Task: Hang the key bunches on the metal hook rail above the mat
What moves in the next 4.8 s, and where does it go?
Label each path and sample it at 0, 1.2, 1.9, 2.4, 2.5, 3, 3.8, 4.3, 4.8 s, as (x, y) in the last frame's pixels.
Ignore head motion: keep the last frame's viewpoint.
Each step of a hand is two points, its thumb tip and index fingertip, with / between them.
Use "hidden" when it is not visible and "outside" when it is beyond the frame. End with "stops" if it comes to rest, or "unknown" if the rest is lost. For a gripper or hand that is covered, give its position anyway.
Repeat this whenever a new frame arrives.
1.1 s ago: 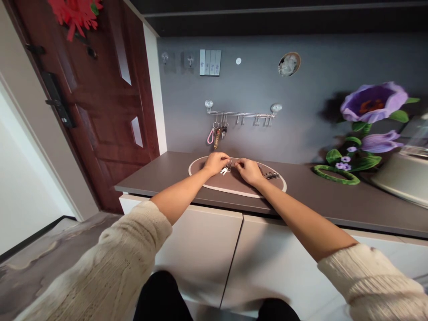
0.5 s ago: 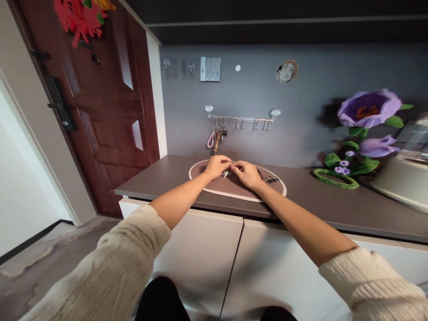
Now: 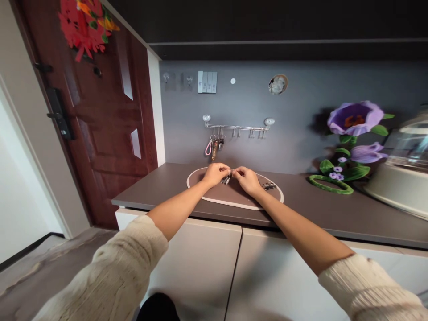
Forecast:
silver key bunch: (227, 178) (237, 147) (235, 141) (235, 143) (234, 144) stops
left hand: (230, 171)/(231, 171) (227, 166)/(227, 171) (227, 166)/(227, 171) (227, 166)/(227, 171) (227, 166)/(226, 171) (228, 167)/(227, 171) (226, 172)/(226, 174) (223, 177)/(226, 179) (226, 177)/(226, 179)
right hand: (234, 171)/(232, 174) (242, 142)/(239, 144) (238, 135)/(235, 139) (238, 139)/(236, 142) (238, 139)/(235, 142) (237, 142)/(235, 143) (237, 168)/(235, 170) (235, 177)/(233, 179) (234, 177)/(232, 179)

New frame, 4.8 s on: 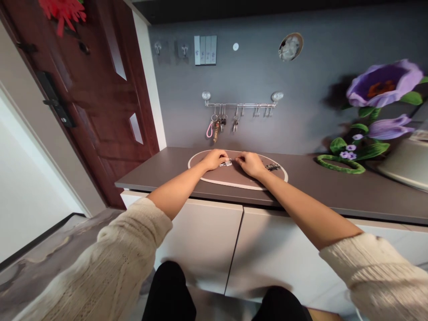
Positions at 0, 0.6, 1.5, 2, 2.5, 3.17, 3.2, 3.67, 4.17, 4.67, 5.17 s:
small silver key bunch: (227, 163) (229, 158) (234, 156) (244, 149) (245, 126) (244, 122) (244, 122) (243, 122) stops
left hand: (228, 159)/(228, 162) (231, 152)/(229, 155) (234, 152)/(232, 154) (231, 150)/(229, 156) (232, 152)/(231, 157) (232, 152)/(231, 157) (232, 152)/(231, 157) (232, 152)/(231, 157) (232, 152)/(231, 157) (235, 156)/(234, 160) (242, 158)/(244, 160)
right hand: (237, 159)/(235, 161) (235, 157)/(232, 157) (238, 152)/(237, 155) (246, 144)/(245, 147) (248, 122)/(247, 126) (248, 116)/(245, 119) (248, 116)/(245, 119) (247, 116)/(244, 119) (245, 120)/(242, 122) (249, 133)/(246, 135) (261, 152)/(257, 152)

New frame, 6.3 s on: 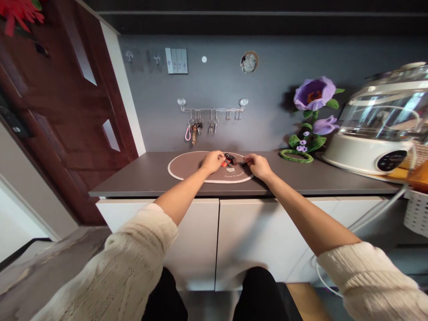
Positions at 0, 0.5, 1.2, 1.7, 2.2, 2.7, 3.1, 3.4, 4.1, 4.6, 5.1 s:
key with red cord loop: (229, 160) (229, 160) hidden hidden hidden hidden (230, 160) (230, 156) (231, 152) (232, 145) (231, 135)
left hand: (223, 158)/(225, 159) (222, 159)/(224, 159) (224, 160)/(227, 161) (232, 161)/(224, 162) (233, 164)/(228, 164) (227, 162)/(227, 166) (220, 158)/(224, 161) (222, 152)/(225, 156) (224, 147)/(227, 151) (218, 147)/(222, 152) (219, 146)/(221, 147)
right hand: (251, 165)/(242, 160) (251, 165)/(241, 161) (249, 166)/(238, 163) (246, 166)/(237, 162) (245, 165)/(237, 163) (246, 166)/(236, 163) (245, 164)/(236, 162) (239, 161)/(236, 161) (231, 158)/(230, 160) (237, 140)/(236, 143) (228, 122)/(229, 124)

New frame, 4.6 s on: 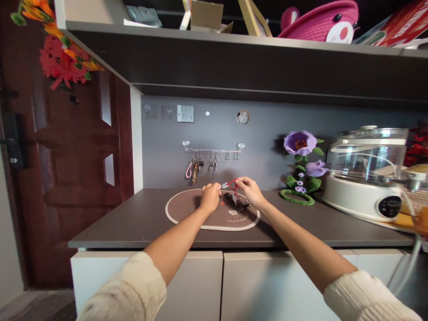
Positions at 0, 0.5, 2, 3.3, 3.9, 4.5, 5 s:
key with red cord loop: (231, 185) (230, 174) (226, 169) stops
black keys with brown leather strap: (233, 201) (233, 201) (233, 201) (228, 196) stops
left hand: (218, 187)/(222, 191) (219, 186)/(221, 186) (216, 187)/(218, 187) (222, 196)/(224, 198) (226, 198)/(224, 197) (224, 193)/(224, 195) (222, 190)/(224, 192)
right hand: (236, 180)/(235, 183) (227, 163)/(228, 165) (228, 157)/(226, 158) (230, 198)/(227, 195) (227, 190)/(225, 193) (231, 186)/(228, 186) (228, 192)/(225, 190)

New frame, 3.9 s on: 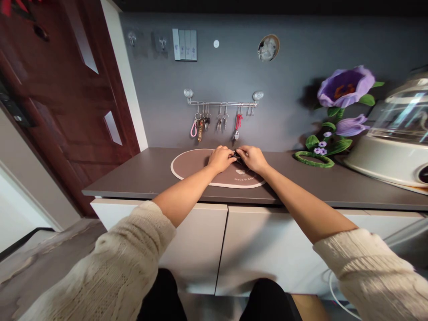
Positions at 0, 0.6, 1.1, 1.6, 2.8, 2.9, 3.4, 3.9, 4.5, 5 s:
black keys with brown leather strap: (237, 157) (238, 158) (235, 156) (234, 156) (247, 145) (248, 143) (246, 129) (243, 128) (242, 129) (242, 132)
left hand: (236, 159)/(233, 158) (234, 153)/(234, 155) (232, 150)/(234, 152) (231, 148)/(232, 150) (233, 148)/(233, 154) (234, 148)/(233, 154) (234, 148)/(233, 155) (233, 147)/(232, 154) (234, 148)/(234, 154) (240, 154)/(239, 157)
right hand: (237, 150)/(235, 153) (243, 145)/(239, 146) (239, 152)/(235, 150) (235, 150)/(234, 151) (248, 126)/(250, 131) (249, 123)/(251, 129) (249, 111)/(249, 115) (248, 111)/(246, 115) (248, 120)/(245, 123) (252, 148)/(250, 150)

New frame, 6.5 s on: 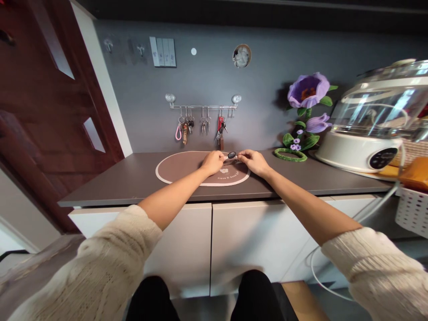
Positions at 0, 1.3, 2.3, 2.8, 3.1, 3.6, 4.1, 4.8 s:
key bunch with dark oval fob: (231, 156) (233, 158) (229, 157) (231, 150) (232, 141) (229, 126) stops
left hand: (226, 157)/(225, 162) (228, 154)/(229, 153) (227, 149)/(229, 153) (225, 148)/(225, 152) (222, 149)/(223, 154) (221, 149)/(222, 154) stops
right hand: (239, 157)/(237, 157) (237, 152)/(236, 154) (232, 151)/(232, 154) (234, 142)/(236, 146) (234, 132)/(235, 136) (232, 117)/(232, 121) (232, 116)/(232, 120) (233, 124)/(231, 127)

